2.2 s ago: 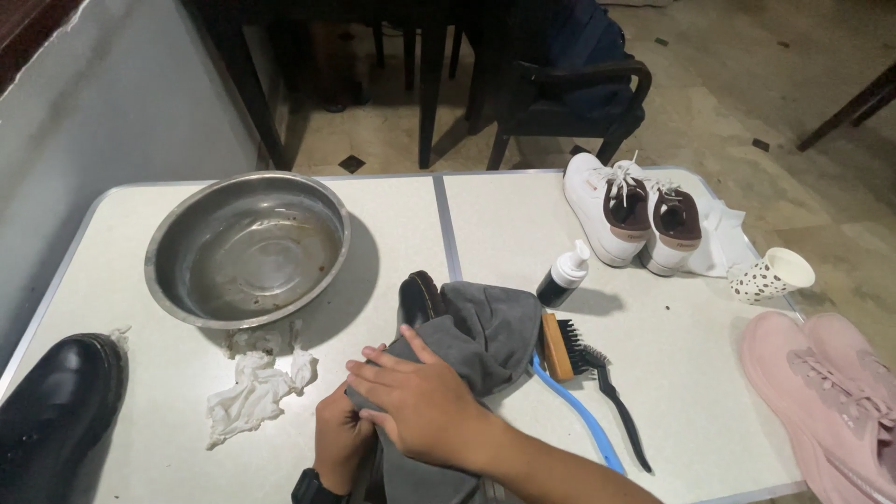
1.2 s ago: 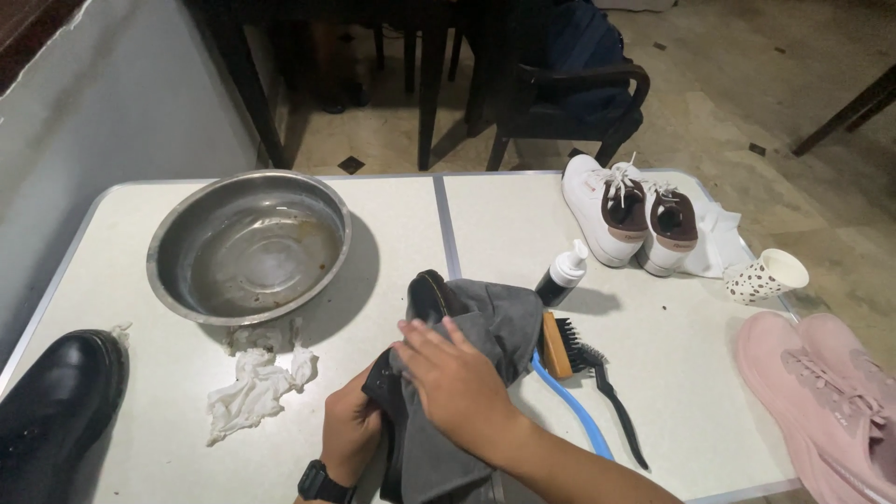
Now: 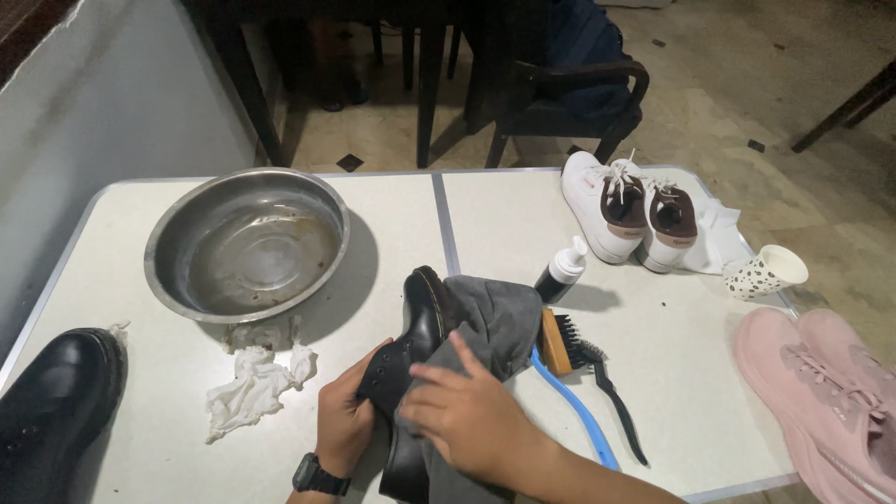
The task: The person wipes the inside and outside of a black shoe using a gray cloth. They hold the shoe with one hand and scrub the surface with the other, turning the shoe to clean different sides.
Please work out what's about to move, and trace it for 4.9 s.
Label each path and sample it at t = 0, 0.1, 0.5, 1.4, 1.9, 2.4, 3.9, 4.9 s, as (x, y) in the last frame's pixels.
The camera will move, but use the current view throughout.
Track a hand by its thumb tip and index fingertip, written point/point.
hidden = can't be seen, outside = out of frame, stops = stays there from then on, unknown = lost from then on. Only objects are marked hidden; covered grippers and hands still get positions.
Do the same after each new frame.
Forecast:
gray cloth: (473, 371) (475, 374) (473, 369) (479, 372) (477, 372) (460, 377) (457, 368) (453, 367)
left hand: (376, 382)/(390, 347) (376, 385)/(391, 347) (377, 384)/(390, 348) (379, 375)/(395, 387) (374, 367)/(380, 394) (369, 364)/(386, 347) (399, 387)/(406, 349) (390, 382)/(398, 345)
right hand: (419, 423)/(403, 413) (434, 385)/(416, 371) (418, 434)/(406, 427) (415, 409)/(404, 397) (407, 422)/(401, 414) (406, 356)/(409, 356) (389, 382)/(395, 391) (381, 389)/(381, 392)

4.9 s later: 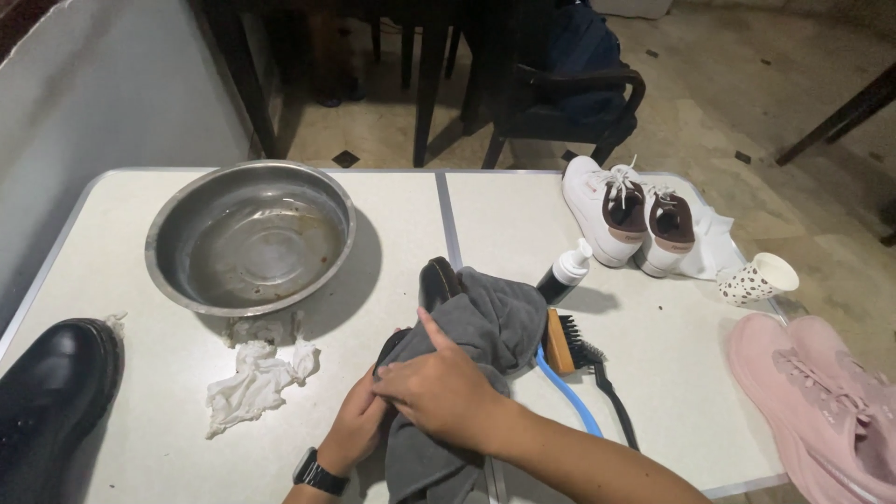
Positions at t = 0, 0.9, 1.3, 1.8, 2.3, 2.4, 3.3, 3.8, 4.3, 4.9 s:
gray cloth: (459, 367) (462, 367) (458, 367) (458, 369) (462, 368) (459, 370) (460, 376) (473, 379) (538, 385) (489, 343)
left hand: (395, 381)/(402, 345) (398, 389)/(399, 349) (401, 383)/(410, 350) (403, 382)/(417, 364) (403, 382)/(415, 364) (406, 383)/(419, 365) (386, 365)/(399, 378) (386, 366)/(398, 381) (369, 359)/(391, 364) (368, 359)/(387, 371)
right hand: (388, 387)/(388, 391) (393, 384)/(395, 395) (401, 347)/(399, 359) (402, 352)/(398, 360) (406, 349)/(405, 361) (416, 338)/(414, 351) (437, 349)/(426, 351) (435, 400)/(424, 380) (583, 335)/(568, 340) (445, 355)/(435, 335)

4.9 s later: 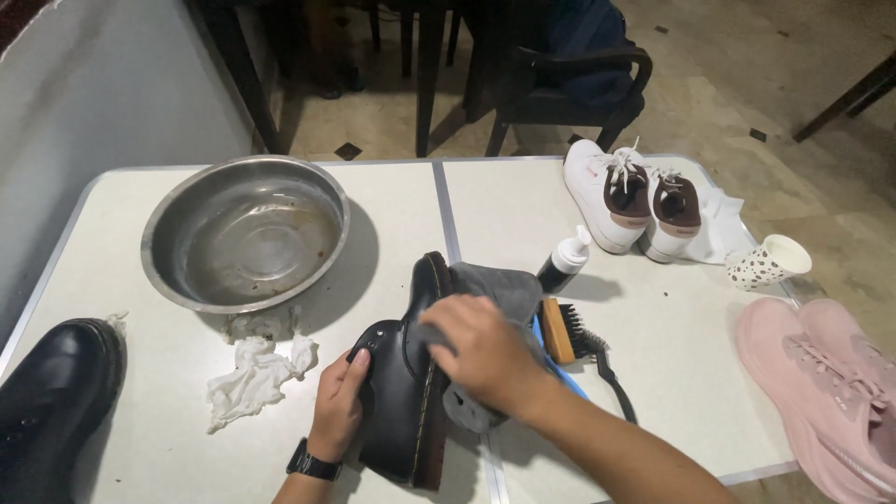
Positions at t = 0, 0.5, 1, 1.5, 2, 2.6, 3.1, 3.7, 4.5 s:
gray cloth: (483, 333) (486, 329) (485, 331) (483, 337) (482, 341) (576, 340) (528, 357) (463, 338) (481, 340)
left hand: (364, 351)/(384, 363) (366, 350)/(376, 374) (371, 351)/(385, 366) (382, 358)/(401, 355) (384, 360)/(373, 395) (369, 358)/(359, 394) (367, 355)/(357, 391) (361, 355)/(390, 352) (371, 364)/(378, 393)
right hand: (439, 346)/(428, 326) (416, 413)/(416, 408) (420, 419)/(413, 403) (430, 345)/(423, 333) (426, 364)/(417, 355) (697, 315)/(663, 293) (598, 312)/(572, 305) (417, 371)/(406, 358) (441, 328)/(436, 313)

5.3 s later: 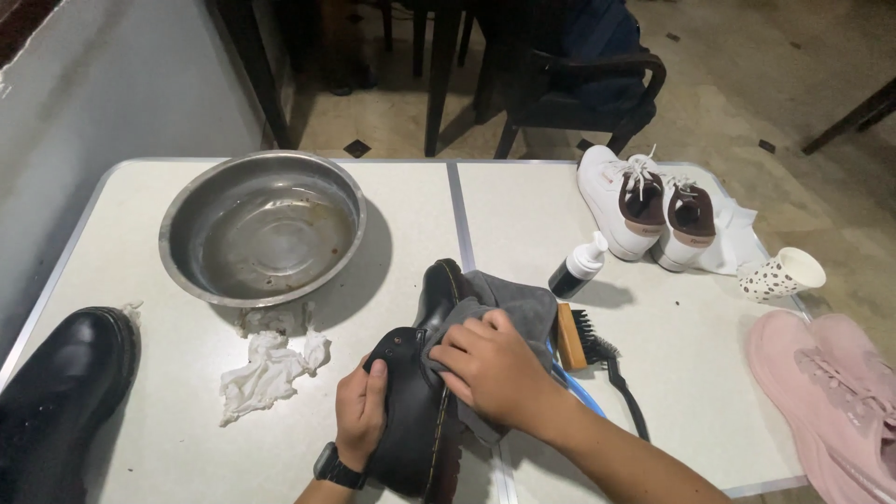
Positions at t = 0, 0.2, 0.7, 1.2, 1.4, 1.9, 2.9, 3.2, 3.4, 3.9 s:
left hand: (379, 366)/(395, 379) (384, 366)/(401, 352) (379, 363)/(378, 398) (378, 363)/(377, 396) (380, 362)/(379, 395) (377, 361)/(375, 395) (385, 361)/(405, 371) (387, 362)/(404, 377) stops
right hand: (445, 369)/(439, 355) (445, 332)/(444, 323) (445, 336)/(446, 327) (447, 321)/(449, 311) (453, 312)/(455, 303) (441, 335)/(442, 331) (444, 362)/(444, 351) (448, 337)/(448, 328) (452, 319)/(453, 310) (457, 308)/(460, 299)

